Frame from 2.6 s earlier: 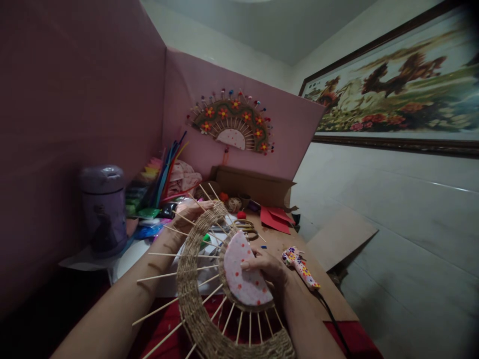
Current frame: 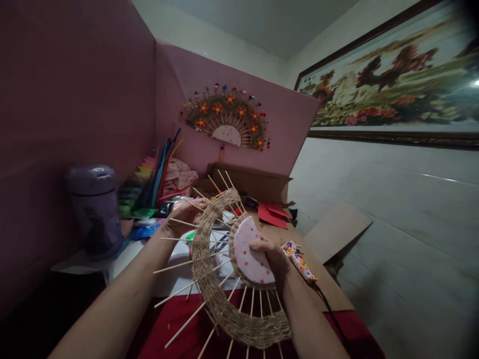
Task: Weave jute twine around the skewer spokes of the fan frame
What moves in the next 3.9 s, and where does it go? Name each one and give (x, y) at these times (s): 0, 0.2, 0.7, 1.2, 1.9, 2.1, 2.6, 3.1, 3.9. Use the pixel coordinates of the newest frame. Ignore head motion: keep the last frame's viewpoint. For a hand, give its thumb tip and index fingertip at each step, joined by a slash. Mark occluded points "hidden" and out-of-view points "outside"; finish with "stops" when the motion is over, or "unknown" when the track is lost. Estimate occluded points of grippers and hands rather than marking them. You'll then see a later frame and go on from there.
twine-woven skewer fan frame with pink dotted base: (233, 264) (232, 266) (233, 266) (232, 266) (238, 261) (239, 257) (236, 258) (237, 257) (240, 253)
right hand: (251, 245)/(244, 242) (250, 247)/(244, 243) (250, 246)/(242, 243) (250, 246)/(244, 243) (255, 241)/(247, 237) (256, 239)/(247, 235) (253, 238)/(246, 233) (253, 237)/(246, 234) (256, 234)/(249, 230)

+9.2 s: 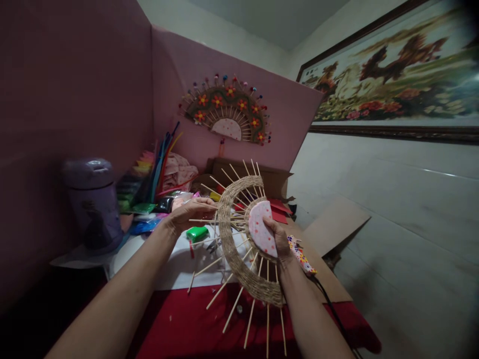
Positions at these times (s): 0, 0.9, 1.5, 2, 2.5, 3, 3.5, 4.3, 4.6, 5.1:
twine-woven skewer fan frame with pink dotted base: (249, 236) (252, 230) (252, 230) (253, 230) (255, 229) (263, 223) stops
left hand: (215, 209)/(214, 208) (222, 218)/(221, 219) unknown
right hand: (263, 219)/(260, 219) (268, 214)/(260, 210) (268, 214)/(262, 210) (268, 215)/(261, 210) (270, 214)/(265, 209) (278, 211)/(273, 207) stops

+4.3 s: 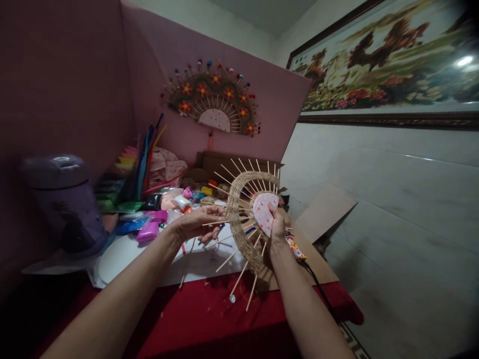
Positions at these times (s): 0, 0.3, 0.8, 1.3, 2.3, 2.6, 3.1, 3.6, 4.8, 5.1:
twine-woven skewer fan frame with pink dotted base: (253, 214) (253, 215) (255, 213) (258, 210) (262, 203) (262, 204) (264, 205) (264, 205) (270, 206) (271, 204)
right hand: (268, 204)/(263, 201) (267, 204)/(262, 200) (270, 205)/(266, 200) (272, 203)/(268, 199) (278, 203)/(276, 203) (276, 203)/(274, 201) (278, 203)/(274, 202) (279, 203)/(275, 202) (284, 204)/(278, 201) (285, 205)/(281, 203)

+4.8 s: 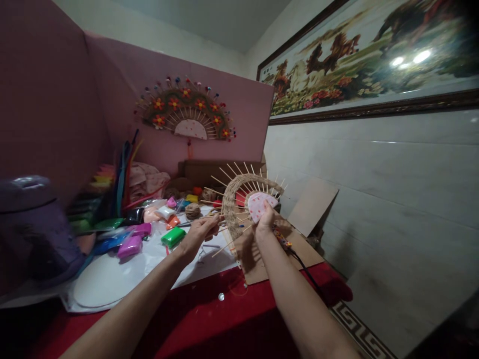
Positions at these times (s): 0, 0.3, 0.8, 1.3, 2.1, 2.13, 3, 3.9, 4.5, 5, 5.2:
twine-woven skewer fan frame with pink dotted base: (250, 201) (251, 200) (252, 199) (255, 197) (257, 196) (257, 196) (260, 195) (259, 196) (259, 191) (255, 190) (255, 190)
left hand: (219, 215)/(223, 230) (221, 220)/(218, 235) (219, 224)/(218, 229) (218, 227)/(218, 230) (226, 228)/(223, 228) (225, 228)/(222, 227) (220, 231)/(223, 229) (207, 208)/(214, 222) (216, 224)/(218, 222) (220, 228)/(217, 229) (221, 228)/(217, 231)
right hand: (265, 199)/(260, 197) (266, 199)/(262, 198) (268, 199)/(265, 199) (272, 200)/(269, 199) (275, 201)/(271, 198) (275, 201)/(271, 198) (277, 201)/(273, 197) (276, 201)/(270, 197) (275, 198)/(266, 195) (271, 196)/(263, 194) (270, 196)/(262, 194)

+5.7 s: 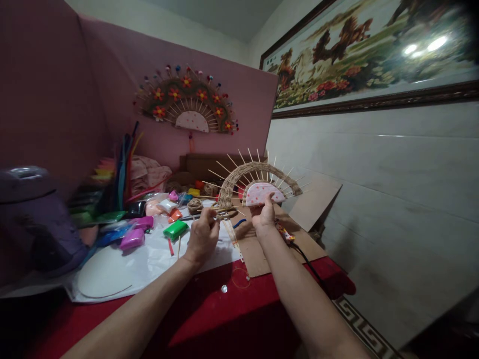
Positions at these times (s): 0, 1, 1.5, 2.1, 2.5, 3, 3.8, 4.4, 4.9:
twine-woven skewer fan frame with pink dotted base: (257, 184) (254, 183) (256, 184) (256, 184) (252, 184) (252, 185) (257, 186) (252, 188) (248, 190)
left hand: (220, 220)/(219, 216) (214, 227)/(217, 206) (216, 220)/(216, 213) (213, 218)/(215, 215) (208, 214)/(208, 215) (209, 212)/(205, 215) (201, 207)/(198, 209) (199, 206)/(192, 209) (195, 204)/(194, 206)
right hand: (272, 191)/(264, 191) (269, 190)/(261, 191) (271, 190)/(262, 191) (269, 190)/(263, 192) (265, 188)/(261, 194) (263, 189)/(260, 193) (270, 190)/(267, 192) (264, 190)/(261, 192) (258, 192)/(258, 193)

